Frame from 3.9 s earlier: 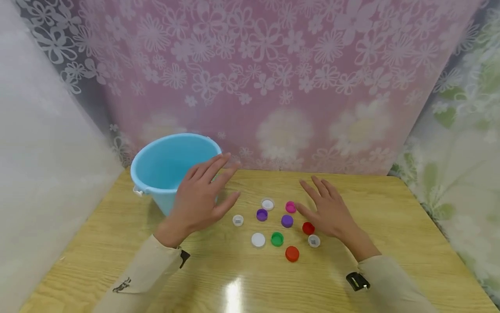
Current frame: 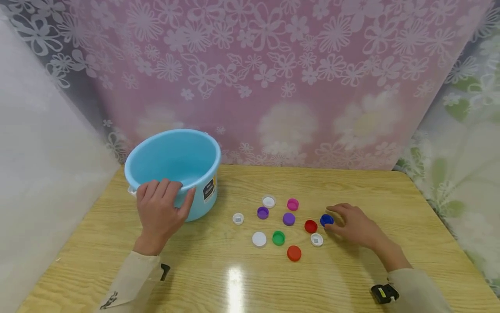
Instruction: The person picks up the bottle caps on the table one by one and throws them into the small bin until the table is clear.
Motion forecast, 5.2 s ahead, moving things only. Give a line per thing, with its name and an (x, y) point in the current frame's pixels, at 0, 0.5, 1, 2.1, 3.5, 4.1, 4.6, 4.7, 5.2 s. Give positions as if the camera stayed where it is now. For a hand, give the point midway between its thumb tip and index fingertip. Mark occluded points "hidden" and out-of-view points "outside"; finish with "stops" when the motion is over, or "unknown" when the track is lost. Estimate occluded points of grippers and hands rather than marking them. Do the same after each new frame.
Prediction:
blue bottle cap: (327, 221) (327, 220) (327, 221) (288, 177) (200, 158) (198, 162) (198, 164) (198, 163) hidden
right hand: (331, 218) (328, 222) (328, 223) (291, 177) (205, 159) stops

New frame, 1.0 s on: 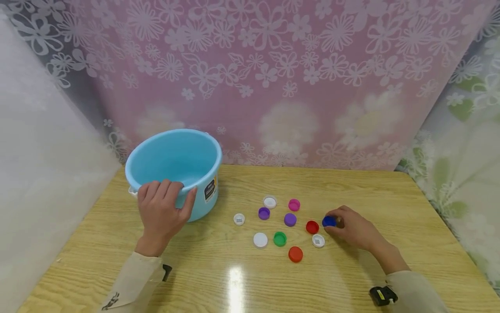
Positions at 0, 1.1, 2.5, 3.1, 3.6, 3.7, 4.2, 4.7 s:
blue bottle cap: (329, 222) (290, 178) (201, 159) (199, 163) (199, 164) (199, 164) hidden hidden
right hand: (329, 223) (292, 177) (206, 160) (204, 163) (205, 163) (205, 164) (205, 163) (219, 160)

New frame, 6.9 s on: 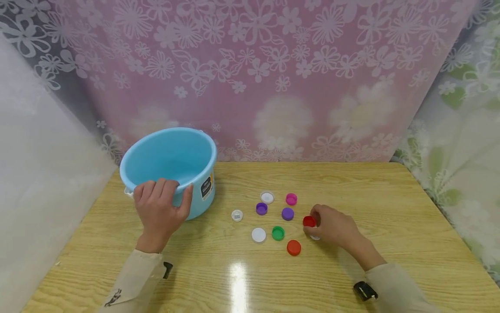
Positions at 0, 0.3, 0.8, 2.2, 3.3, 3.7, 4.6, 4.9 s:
dark red bottle cap: (309, 222) (309, 222) (308, 218) (294, 178) (235, 149) (205, 148) (195, 155) (196, 155)
right hand: (313, 224) (313, 223) (312, 219) (297, 178) (240, 151) (211, 151) (201, 156) (202, 155)

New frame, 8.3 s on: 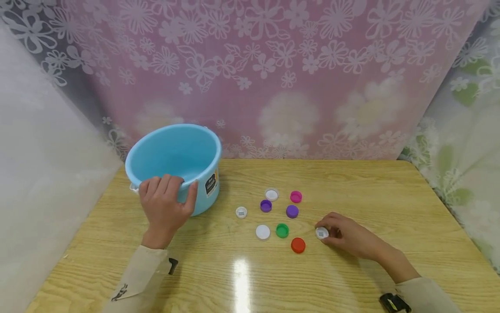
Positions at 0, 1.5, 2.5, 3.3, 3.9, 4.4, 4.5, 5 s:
white bottle cap with printed code: (322, 232) (307, 189) (246, 146) (210, 145) (209, 145) hidden hidden hidden
right hand: (323, 234) (309, 189) (249, 146) (215, 144) (214, 144) (235, 144) (248, 146) (298, 172)

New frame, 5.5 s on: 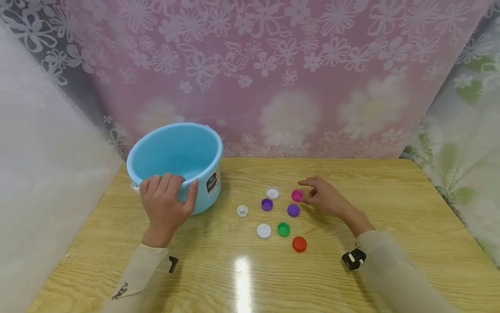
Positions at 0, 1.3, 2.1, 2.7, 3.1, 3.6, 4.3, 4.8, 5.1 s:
pink bottle cap: (298, 195) (298, 196) (299, 194) (287, 166) (258, 154) (221, 141) (210, 140) (209, 141) hidden
right hand: (305, 191) (300, 196) (302, 192) (290, 166) (262, 154) (225, 142) (213, 140) (213, 138) (219, 142)

